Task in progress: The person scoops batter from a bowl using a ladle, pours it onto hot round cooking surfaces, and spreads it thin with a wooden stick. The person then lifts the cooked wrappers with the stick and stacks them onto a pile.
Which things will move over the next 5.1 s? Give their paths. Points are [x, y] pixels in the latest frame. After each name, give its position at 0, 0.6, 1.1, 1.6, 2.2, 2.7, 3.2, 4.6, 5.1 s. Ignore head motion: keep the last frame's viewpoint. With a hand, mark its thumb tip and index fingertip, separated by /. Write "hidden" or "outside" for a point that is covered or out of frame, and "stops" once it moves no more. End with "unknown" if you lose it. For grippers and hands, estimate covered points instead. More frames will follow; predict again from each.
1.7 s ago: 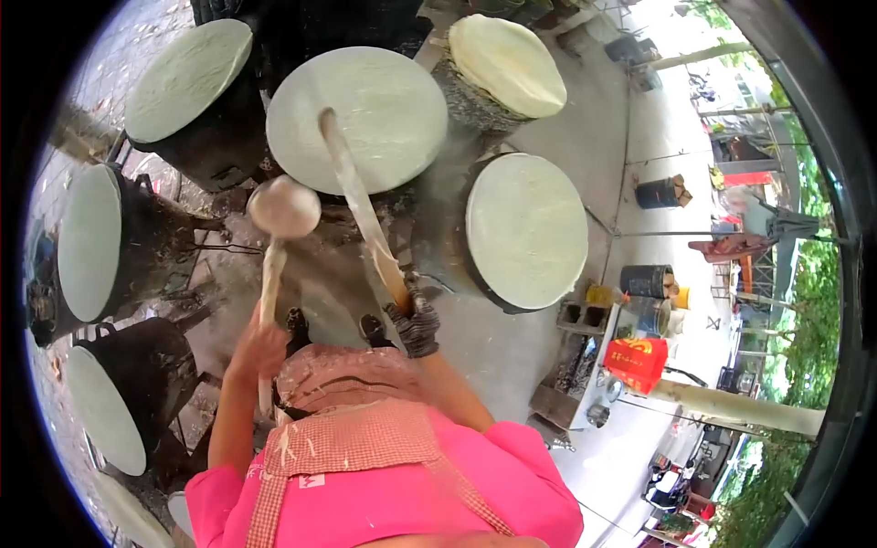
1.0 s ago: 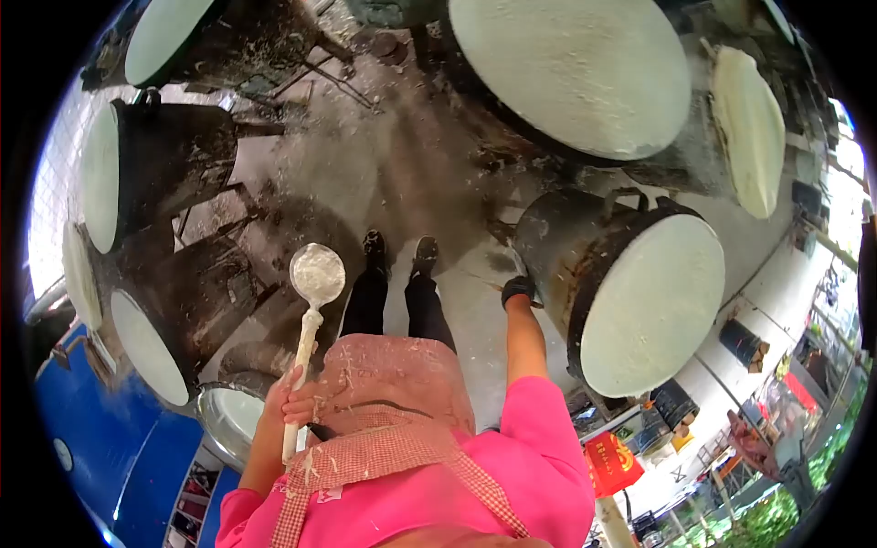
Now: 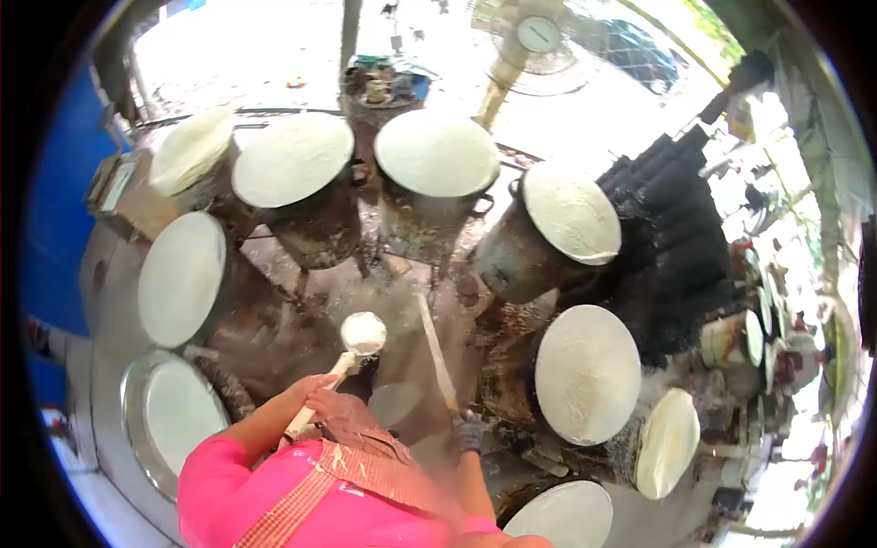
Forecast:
metal ladle with pale handle: [344, 363] [342, 269] [356, 295] [348, 294] [299, 309] [279, 329] [280, 328] [388, 260] [467, 308]
long flat wooden stick: [438, 362] [455, 305] [469, 293] [476, 293] hidden hidden hidden [510, 285] [546, 412]
left hand: [331, 375]/[324, 387] [326, 283]/[315, 292] [346, 314]/[348, 317] [341, 311]/[352, 306] [295, 333]/[297, 333] [277, 347]/[284, 338] [277, 348]/[285, 338] [368, 273]/[378, 272] [442, 298]/[430, 295]
right hand: [453, 414]/[459, 415] [483, 332]/[488, 330] [490, 285]/[492, 286] [494, 290]/[496, 291] [406, 252]/[406, 251] [397, 253]/[399, 251] [396, 255]/[398, 252] [508, 338]/[511, 342] [506, 451]/[506, 455]

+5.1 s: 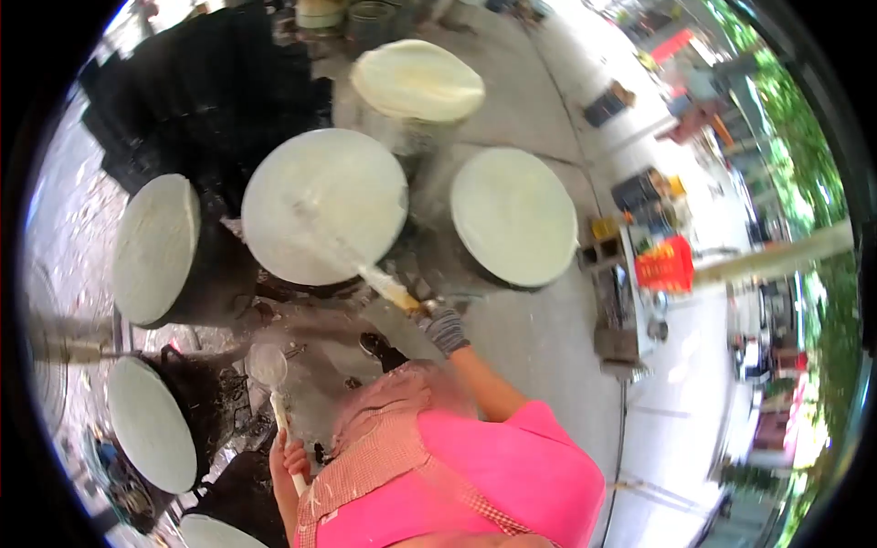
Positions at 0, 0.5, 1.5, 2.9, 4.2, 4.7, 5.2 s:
metal ladle with pale handle: [278, 403] [371, 370] [434, 412] [328, 365] [357, 359] [398, 356] [462, 353]
long flat wooden stick: [367, 271] [582, 319] [525, 303] [438, 180] [454, 198] [527, 219] [568, 223]
left hand: [280, 431]/[284, 452] [362, 398]/[365, 421] [439, 437]/[454, 456] [327, 391]/[332, 413] [356, 392]/[360, 388] [400, 387]/[400, 379] [461, 376]/[468, 366]
right hand: [418, 314]/[423, 309] [576, 368]/[581, 371] [566, 270]/[561, 265] [489, 225]/[500, 223] [497, 250]/[497, 238] [549, 263]/[549, 253] [583, 273]/[579, 266]

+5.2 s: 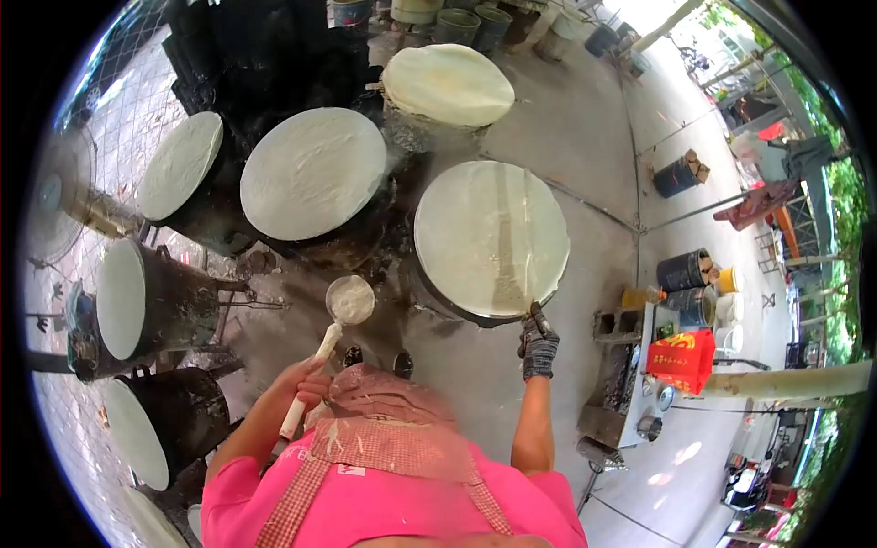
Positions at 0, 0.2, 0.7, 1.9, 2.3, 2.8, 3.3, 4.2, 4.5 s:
metal ladle with pale handle: [332, 337] [364, 296] [441, 239] [281, 330] [238, 356] [200, 436] [181, 447] stops
long flat wooden stick: [529, 253] [506, 283] [479, 291] [491, 252] [497, 227] [187, 282] [167, 292] [136, 339] [105, 312]
left hand: [320, 359]/[333, 353] [352, 312]/[358, 315] [446, 254]/[447, 261] [277, 349]/[271, 366] [246, 399]/[252, 382] [210, 446]/[211, 447] [188, 455]/[188, 449] [188, 445]/[183, 442] [187, 447]/[180, 438]
right hand: [529, 318]/[530, 308] [508, 349]/[510, 338] [480, 360]/[489, 347] [509, 316]/[520, 307] [501, 299]/[505, 297] [227, 290]/[231, 284] [193, 281]/[193, 269] [149, 298]/[150, 293] [117, 309]/[115, 311]

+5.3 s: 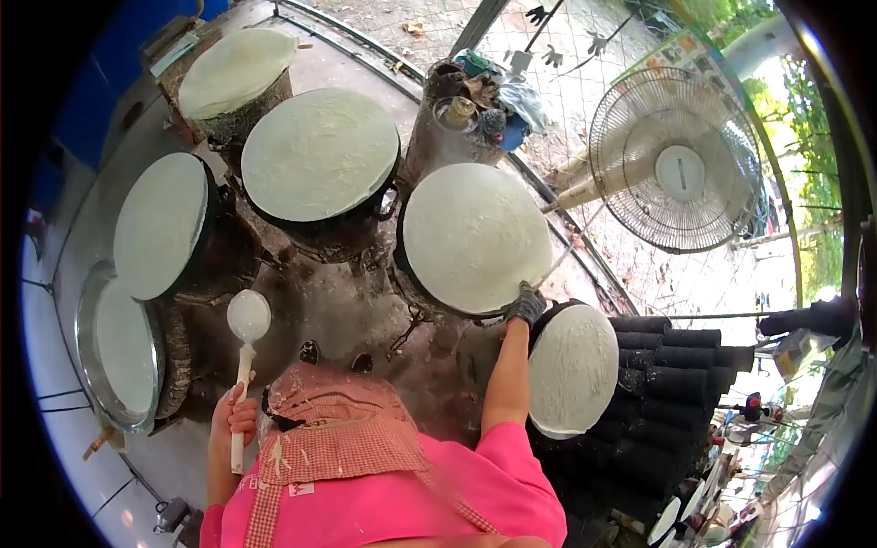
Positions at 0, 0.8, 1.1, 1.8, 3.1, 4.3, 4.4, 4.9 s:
metal ladle with pale handle: [245, 358] [208, 348] [167, 341] [126, 329] [131, 321] [123, 433] [106, 435] [137, 416]
long flat wooden stick: [565, 252] [490, 88] outside outside [352, 250] [174, 313] [153, 333] [135, 374]
thin round white wrapper: [477, 237] [461, 209] [439, 168] [339, 55] [235, 71] stops
left hand: [237, 385]/[249, 373] [201, 371]/[210, 363] [162, 366]/[169, 356] [130, 356]/[131, 346] [127, 344]/[122, 363] [133, 454]/[134, 441] [119, 455]/[116, 440] [134, 408]/[135, 409]
right hand: [527, 281]/[527, 286] [485, 212]/[486, 233] [433, 100]/[461, 109] outside [339, 282]/[340, 281] [230, 351]/[230, 340] [186, 348]/[195, 332] [144, 371]/[149, 355]

